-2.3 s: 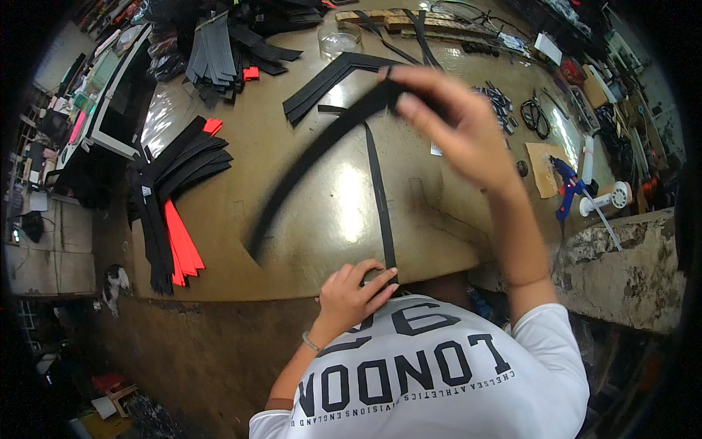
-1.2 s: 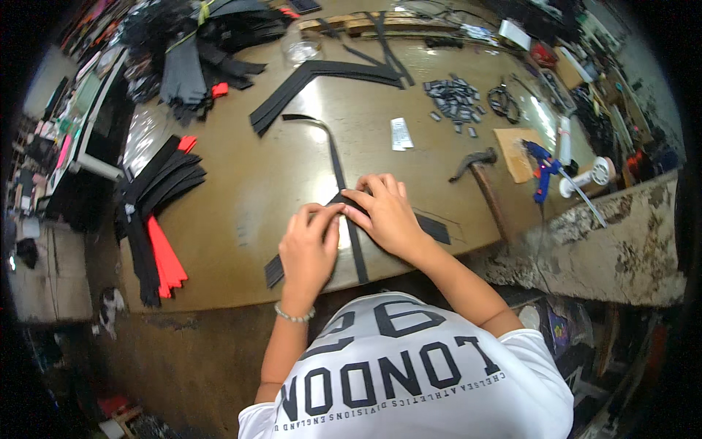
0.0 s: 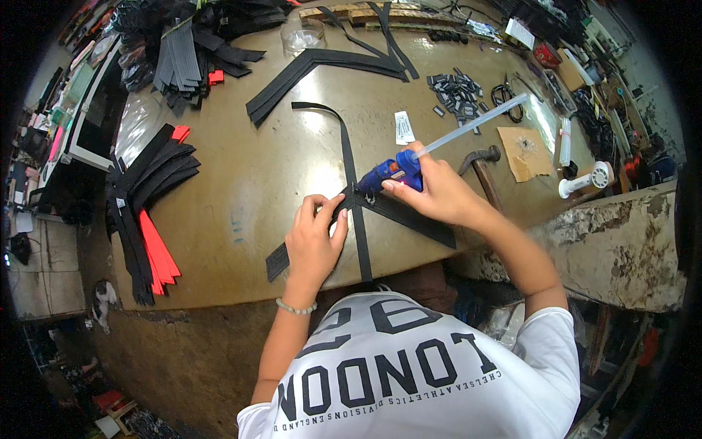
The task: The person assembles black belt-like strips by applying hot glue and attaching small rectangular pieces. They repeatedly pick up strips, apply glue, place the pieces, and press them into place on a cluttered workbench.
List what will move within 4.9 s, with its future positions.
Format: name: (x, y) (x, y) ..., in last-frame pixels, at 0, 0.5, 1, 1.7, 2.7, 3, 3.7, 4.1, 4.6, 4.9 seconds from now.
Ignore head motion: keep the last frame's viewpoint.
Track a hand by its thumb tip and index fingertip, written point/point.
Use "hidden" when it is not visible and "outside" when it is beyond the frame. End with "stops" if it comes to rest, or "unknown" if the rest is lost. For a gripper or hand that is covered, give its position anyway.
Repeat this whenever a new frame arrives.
blue hot glue gun: (395, 171) (508, 140) (550, 170) stops
wooden-handled hammer: (485, 178) (485, 178) (485, 178) (485, 178) (485, 178) (485, 178) (485, 178) (479, 174) (393, 218) (475, 179)
black V-shaped strap: (355, 196) (354, 195) (361, 207) stops
small black rectangular tag: hidden hidden (453, 119) (362, 220) (355, 211) stops
left hand: (343, 214)/(341, 199) (341, 215)/(339, 200) (347, 229)/(347, 213) (355, 221)/(349, 220) (354, 216)/(351, 210) (359, 216)/(352, 209) (350, 216)/(349, 201) (339, 227)/(336, 218) (342, 227)/(336, 219) (350, 225)/(338, 218)
right hand: (389, 185)/(401, 158) (500, 151)/(502, 150) (454, 123)/(457, 121) (369, 223)/(365, 215) (365, 200)/(370, 197) (360, 196)/(372, 194) (386, 234)/(367, 216) (477, 187)/(483, 190) (395, 235)/(402, 227) (476, 191)/(484, 178)

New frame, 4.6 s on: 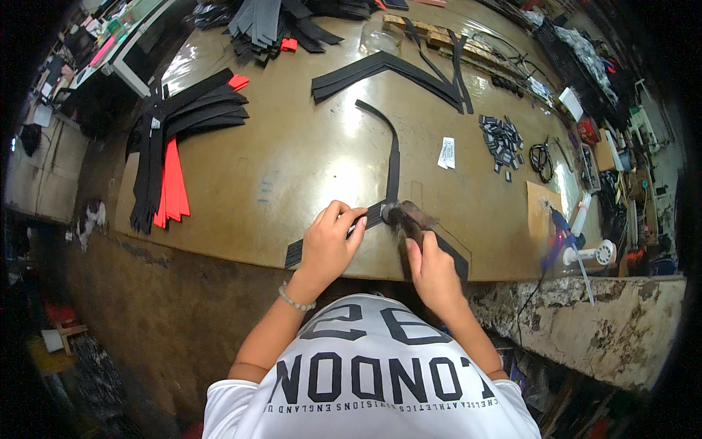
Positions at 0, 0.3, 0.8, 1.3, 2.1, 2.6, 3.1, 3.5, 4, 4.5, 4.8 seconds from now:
blue hot glue gun: (562, 233) (562, 233) (562, 233) (562, 233) (562, 233) (562, 233) (565, 225) (438, 195) (435, 214) (563, 223) (565, 230)
wooden-handled hammer: (415, 229) (494, 220) (512, 221) stops
black V-shaped strap: (388, 211) (392, 210) (390, 185) (392, 217) (382, 213) (381, 206) (384, 209) (391, 208) (391, 207) (400, 207) (400, 207)
narrow black strip: (394, 173) (394, 173) (408, 161) (406, 169) (390, 237) (395, 237) (403, 234) (398, 229) (397, 231) (445, 215) (445, 215)
white printed label: hidden hidden hidden hidden hidden hidden hidden hidden hidden (350, 222) (402, 239)
left hand: (365, 222)/(362, 213) (373, 223)/(363, 213) (387, 226)/(380, 224) (381, 221)/(374, 215) (375, 216)/(380, 205) (360, 217)/(375, 198) (363, 215)/(364, 208) (371, 217)/(376, 207) (372, 217)/(375, 208) (320, 186)/(357, 167) (391, 193)/(415, 177)
right hand: (410, 246)/(418, 241) (492, 231)/(502, 222) (374, 196)/(378, 200) (393, 203)/(384, 179) (381, 233)/(378, 214) (376, 270)/(373, 263) (559, 224)/(563, 231) (434, 208)/(448, 183) (430, 226)/(446, 201) (561, 221)/(562, 227) (477, 250)/(475, 231)

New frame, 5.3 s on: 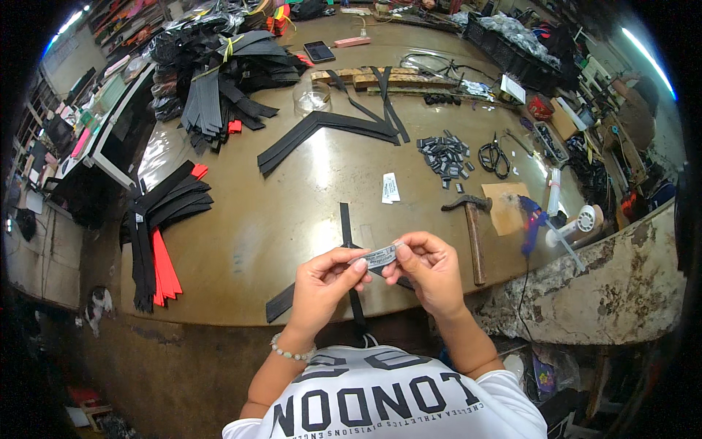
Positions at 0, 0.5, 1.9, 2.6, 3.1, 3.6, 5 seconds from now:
narrow black strip: (348, 241) (348, 241) (348, 241) (348, 241) (355, 264) (347, 213) (335, 214)
white printed label: (378, 258) (386, 273) (352, 257) (351, 255) (357, 255) (359, 256) (340, 266)
left hand: (363, 263)/(367, 251) (376, 275)/(374, 267) (348, 256)/(337, 258) (341, 281)/(338, 266) (343, 260)/(337, 250) (351, 262)/(349, 246) (336, 269)/(328, 259)
right hand: (397, 251)/(392, 241) (392, 267)/(386, 259) (357, 258)/(366, 262) (355, 256)/(365, 260) (360, 264)/(368, 255) (359, 199)/(355, 190) (475, 234)/(486, 235)

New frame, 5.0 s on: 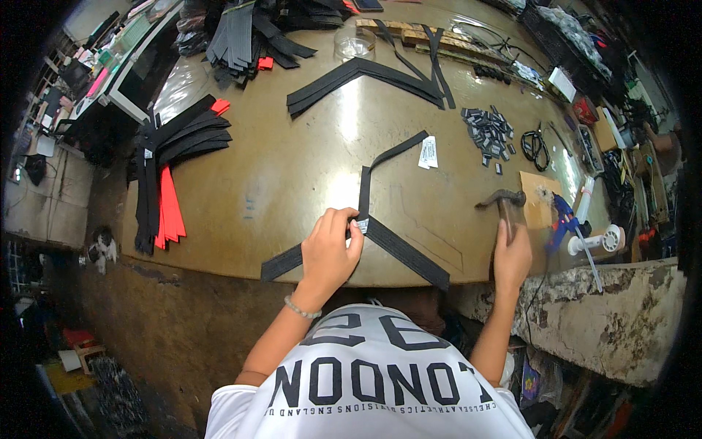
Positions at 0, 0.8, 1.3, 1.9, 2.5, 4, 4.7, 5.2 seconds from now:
blue hot glue gun: (566, 217) (566, 217) (566, 217) (566, 217) (566, 217) (531, 176) (403, 184) (559, 202)
black V-shaped strap: (365, 223) (143, 144) (149, 139) stops
narrow black strip: (370, 169) (123, 127) (154, 112) hidden hidden hidden hidden hidden
narrow black strip: (434, 67) (434, 67) (436, 68) (454, 90) (380, 154) (359, 184) stops
left hand: (357, 229)/(349, 217) (124, 148)/(122, 146) (185, 173)/(189, 178) (319, 218)/(320, 219) (348, 219)/(348, 225) (352, 288)/(354, 279) stops
right hand: (505, 221)/(514, 225) (504, 219)/(516, 217) (438, 112)/(446, 112) (469, 81)/(466, 87) (358, 212)/(348, 229) (528, 194)/(539, 183) (402, 199)/(415, 167) (559, 201)/(560, 207)

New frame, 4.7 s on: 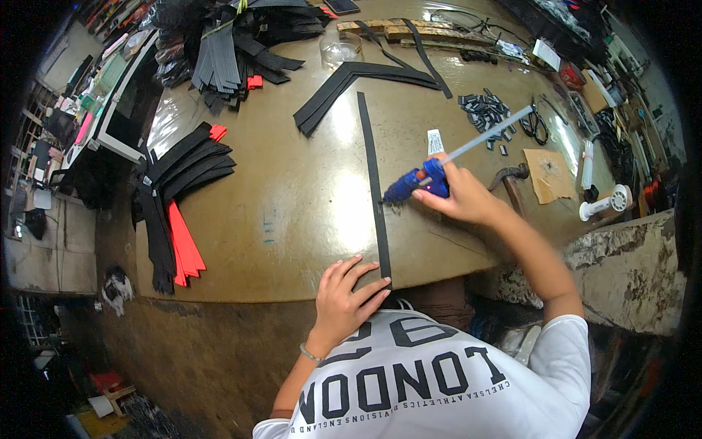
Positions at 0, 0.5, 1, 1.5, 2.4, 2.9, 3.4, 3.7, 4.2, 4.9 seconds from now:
blue hot glue gun: (419, 182) (565, 173) (565, 183) (565, 183) (565, 183) (565, 183) (565, 183) (557, 163) (422, 177) (522, 161)
black V-shaped strap: (350, 68) (350, 68) (351, 68) (340, 53) (378, 204) stops
left hand: (383, 294)/(385, 283) (385, 292)/(385, 281) (386, 295)/(386, 285) (385, 293)/(387, 282) (385, 294)/(387, 282) (382, 287)/(381, 279) (362, 229)/(367, 212) (364, 229)/(366, 207) stops
right hand: (418, 197)/(425, 163) (564, 171)/(566, 177) (367, 71)/(367, 67) (347, 58)/(343, 45) (384, 208)/(385, 196) (385, 213)/(381, 201) (560, 194)/(575, 208) (548, 166)/(559, 163) (417, 189)/(432, 165) (514, 175)/(519, 172)

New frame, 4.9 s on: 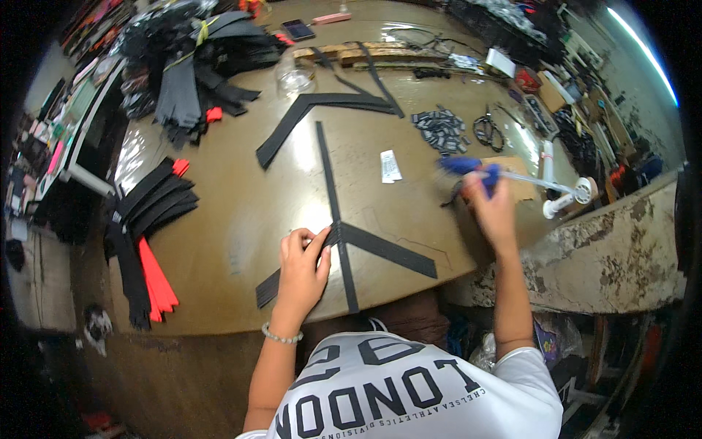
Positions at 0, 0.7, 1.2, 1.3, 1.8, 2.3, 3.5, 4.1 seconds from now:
blue hot glue gun: (477, 171) (528, 191) stops
narrow black strip: (336, 215) (336, 215) (336, 215) (336, 215) (336, 215) (349, 241) stops
black V-shaped strap: (338, 232) (341, 242) (353, 258) stops
small black rectangular tag: hidden (440, 154) (387, 261) (377, 270) (359, 258) (365, 259) (370, 260) (363, 260)
left hand: (326, 252)/(326, 232) (329, 263)/(329, 244) (342, 278)/(341, 257) (341, 278)/(341, 258) (341, 279)/(340, 259) (356, 319)/(361, 286) (351, 291)/(343, 272) (353, 288)/(345, 272)
right hand: (470, 186)/(475, 182) (440, 153)/(437, 148) (395, 265)/(387, 257) (382, 272)/(375, 263) (364, 260)/(363, 251) (369, 252)/(366, 239) (383, 254)/(383, 242) (365, 263)/(372, 247)

